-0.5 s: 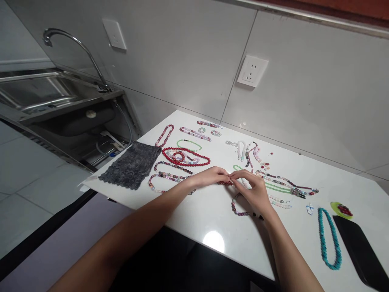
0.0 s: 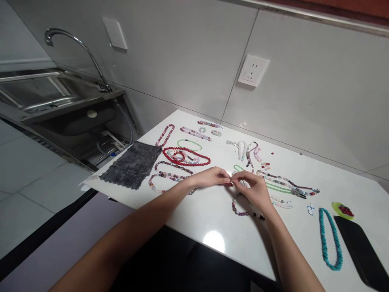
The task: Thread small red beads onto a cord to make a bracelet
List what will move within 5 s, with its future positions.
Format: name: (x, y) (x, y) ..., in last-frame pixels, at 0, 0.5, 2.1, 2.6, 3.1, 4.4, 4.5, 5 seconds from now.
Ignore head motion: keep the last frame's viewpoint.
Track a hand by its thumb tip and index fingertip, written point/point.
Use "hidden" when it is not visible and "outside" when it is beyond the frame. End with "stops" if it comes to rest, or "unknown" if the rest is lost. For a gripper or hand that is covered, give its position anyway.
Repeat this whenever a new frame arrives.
left hand: (232, 182)/(233, 185) (234, 179)/(233, 184) (231, 179)/(229, 182) (230, 176)/(230, 176) (230, 176)/(230, 177) (232, 173)/(232, 174) (232, 173)/(232, 174) (232, 177)/(232, 181)
right hand: (235, 180)/(233, 181) (234, 180)/(241, 178) (233, 186)/(234, 191) (236, 187)/(233, 192) (234, 191)/(233, 193) (231, 176)/(230, 176) (231, 175)/(230, 176) (232, 177)/(232, 179)

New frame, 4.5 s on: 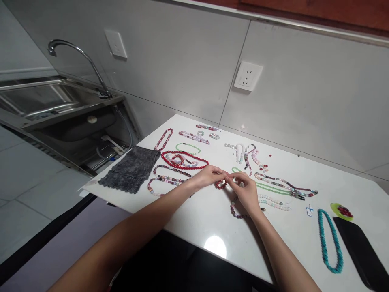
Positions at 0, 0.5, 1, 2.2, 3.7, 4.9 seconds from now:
left hand: (229, 175)/(230, 176) (229, 179)/(229, 183) (228, 178)/(228, 185) (228, 173)/(228, 174) (227, 177)/(229, 177) (228, 175)/(227, 175)

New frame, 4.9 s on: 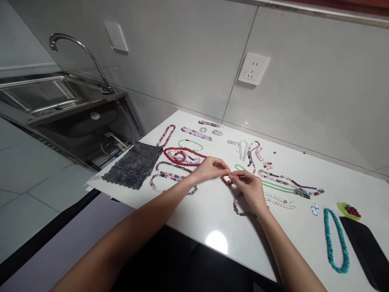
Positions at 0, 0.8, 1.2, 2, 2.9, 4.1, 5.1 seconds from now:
left hand: (231, 172)/(230, 172) (231, 172)/(230, 172) (231, 172)/(230, 172) (225, 178)/(227, 177) (227, 184)/(229, 183) (236, 175)/(234, 170) (233, 175)/(231, 173)
right hand: (233, 175)/(231, 175) (233, 174)/(230, 171) (235, 173)/(234, 171) (235, 179)/(236, 176) (238, 178)/(238, 177) (241, 178)/(240, 178) (244, 173)/(242, 169)

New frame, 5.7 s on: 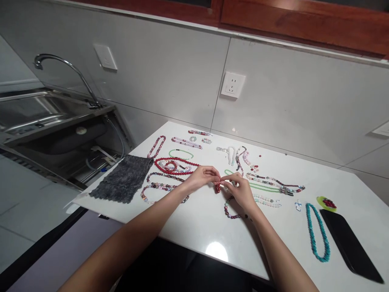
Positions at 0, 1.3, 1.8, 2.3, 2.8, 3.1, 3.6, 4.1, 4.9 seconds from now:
left hand: (221, 180)/(219, 177) (223, 179)/(222, 176) (223, 182)/(223, 178) (221, 177)/(223, 177) (223, 177)/(222, 179) (223, 179)/(221, 181) (219, 189)/(220, 188) (217, 192)/(218, 192) (218, 190)/(216, 192)
right hand: (223, 181)/(221, 180) (225, 178)/(225, 178) (225, 179)/(222, 178) (227, 176)/(225, 177) (227, 177)/(224, 179) (228, 177)/(225, 180) (224, 182)/(220, 187) (217, 187)/(216, 183) (222, 186)/(220, 189)

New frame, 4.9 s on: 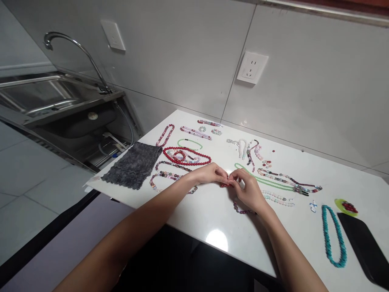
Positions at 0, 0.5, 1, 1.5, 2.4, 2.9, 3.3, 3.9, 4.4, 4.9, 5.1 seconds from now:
small red bead bracelet: (225, 184) (228, 180) (229, 178) (228, 180) (235, 185) (234, 181) (233, 178) stops
left hand: (230, 184)/(227, 186) (231, 178)/(229, 181) (232, 175)/(228, 178) (232, 173)/(230, 176) (232, 174)/(231, 175) (232, 174)/(230, 173) (230, 172)/(230, 170) (230, 169)/(231, 169) (233, 171)/(234, 171) stops
right hand: (233, 180)/(231, 183) (237, 178)/(232, 178) (238, 178)/(231, 174) (239, 178)/(232, 175) (235, 179)/(232, 176) (236, 179)/(232, 177) (236, 176)/(234, 176) (239, 175)/(235, 175) (239, 173)/(235, 175) (239, 174)/(236, 175) (237, 177)/(236, 176)

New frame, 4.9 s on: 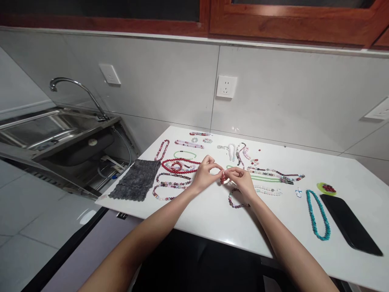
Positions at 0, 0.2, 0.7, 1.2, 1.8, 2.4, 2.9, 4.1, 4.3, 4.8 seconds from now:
left hand: (223, 171)/(224, 171) (222, 172)/(223, 172) (221, 173)/(221, 172) (221, 176)/(221, 175) (222, 178)/(222, 177) (224, 175)/(223, 180) (225, 175)/(218, 181) (223, 182)/(224, 182) (224, 182)/(225, 182) (227, 180)/(225, 184)
right hand: (227, 172)/(226, 174) (227, 175)/(226, 175) (228, 177)/(228, 177) (228, 178)/(228, 178) (231, 175)/(231, 176) (232, 176)/(232, 179) stops

